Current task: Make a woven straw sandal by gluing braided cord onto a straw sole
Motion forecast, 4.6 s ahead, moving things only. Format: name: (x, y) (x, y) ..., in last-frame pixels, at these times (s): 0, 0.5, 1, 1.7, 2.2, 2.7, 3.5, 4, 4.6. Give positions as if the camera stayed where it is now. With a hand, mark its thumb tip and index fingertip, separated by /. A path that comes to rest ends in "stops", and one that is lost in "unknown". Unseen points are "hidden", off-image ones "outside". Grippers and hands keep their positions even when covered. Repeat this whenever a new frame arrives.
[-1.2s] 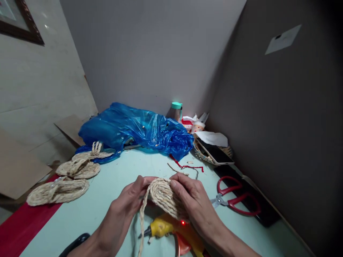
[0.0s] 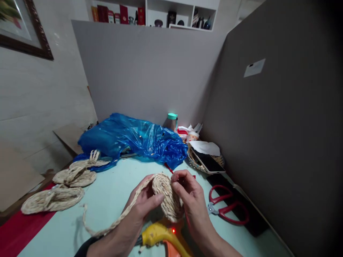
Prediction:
oval woven straw sole with braided cord tail: (168, 196) (163, 204) (156, 205) (161, 215) (145, 197) (131, 194) stops
left hand: (165, 190)/(164, 175) (156, 193)/(154, 172) (152, 190)/(151, 169) (160, 198)/(155, 172) (146, 183)/(146, 165) (130, 169)/(128, 171) (166, 214)/(149, 232) (121, 159)/(124, 162) (119, 159)/(114, 174)
right hand: (173, 181)/(175, 182) (173, 183)/(161, 186) (176, 173)/(171, 189) (164, 190)/(164, 206) (178, 168)/(176, 172) (172, 177)/(168, 182) (164, 185)/(168, 205) (171, 182)/(167, 180) (173, 176)/(179, 195)

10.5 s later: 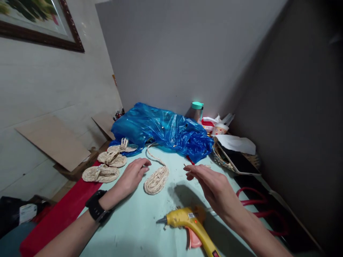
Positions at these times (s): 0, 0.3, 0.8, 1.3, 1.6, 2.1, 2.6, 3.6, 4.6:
oval woven straw sole with braided cord tail: (156, 181) (157, 179) (156, 170) (175, 167) (181, 161) (177, 163) (181, 173) (187, 183) (186, 186)
left hand: (149, 168)/(152, 169) (156, 181)/(151, 176) (155, 169)/(154, 162) (170, 163)/(168, 151) (179, 156)/(174, 142) (181, 159)/(174, 145) (185, 170)/(181, 153) (189, 184)/(186, 163) (182, 193)/(194, 171)
right hand: (198, 176)/(185, 170) (195, 172)/(185, 168) (188, 168)/(183, 167) (198, 173)/(192, 170) (197, 180)/(195, 174) (193, 183)/(192, 176) (195, 180)/(198, 180) (194, 185)/(197, 181) (192, 195)/(192, 186)

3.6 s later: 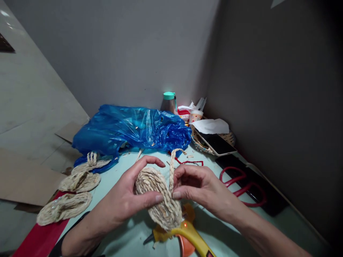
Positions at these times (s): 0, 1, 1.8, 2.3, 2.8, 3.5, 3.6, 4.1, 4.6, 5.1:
oval woven straw sole with braided cord tail: (159, 198) (159, 202) (158, 195) (153, 192) (167, 174) (154, 194) (150, 190) (151, 194) (158, 202) (163, 214)
left hand: (164, 195)/(160, 167) (161, 206)/(170, 175) (165, 176)/(161, 173) (154, 172)/(154, 171) (133, 167)/(139, 168) (143, 192)/(153, 176) (139, 190)/(147, 178) (140, 193)/(147, 184) (149, 200)/(152, 197) (158, 212)/(160, 212)
right hand: (170, 194)/(173, 189) (166, 212)/(170, 195) (167, 182)/(167, 185) (164, 191)/(157, 176) (173, 173)/(168, 163) (168, 191)/(161, 164) (168, 187)/(163, 161) (168, 185)/(161, 176) (168, 195)/(163, 197) (167, 200)/(173, 215)

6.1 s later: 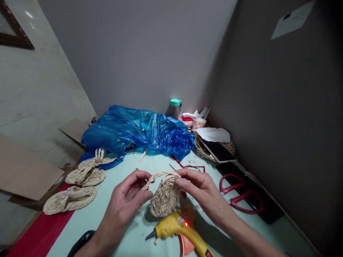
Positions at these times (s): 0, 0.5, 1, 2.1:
oval woven straw sole with braided cord tail: (166, 196) (166, 191) outside (143, 233)
left hand: (153, 186)/(152, 179) (135, 209)/(147, 215) (146, 216)/(160, 212) (153, 198)/(154, 192)
right hand: (174, 179)/(169, 182) (181, 168)/(171, 171) (138, 221)/(125, 206) (167, 168)/(164, 168)

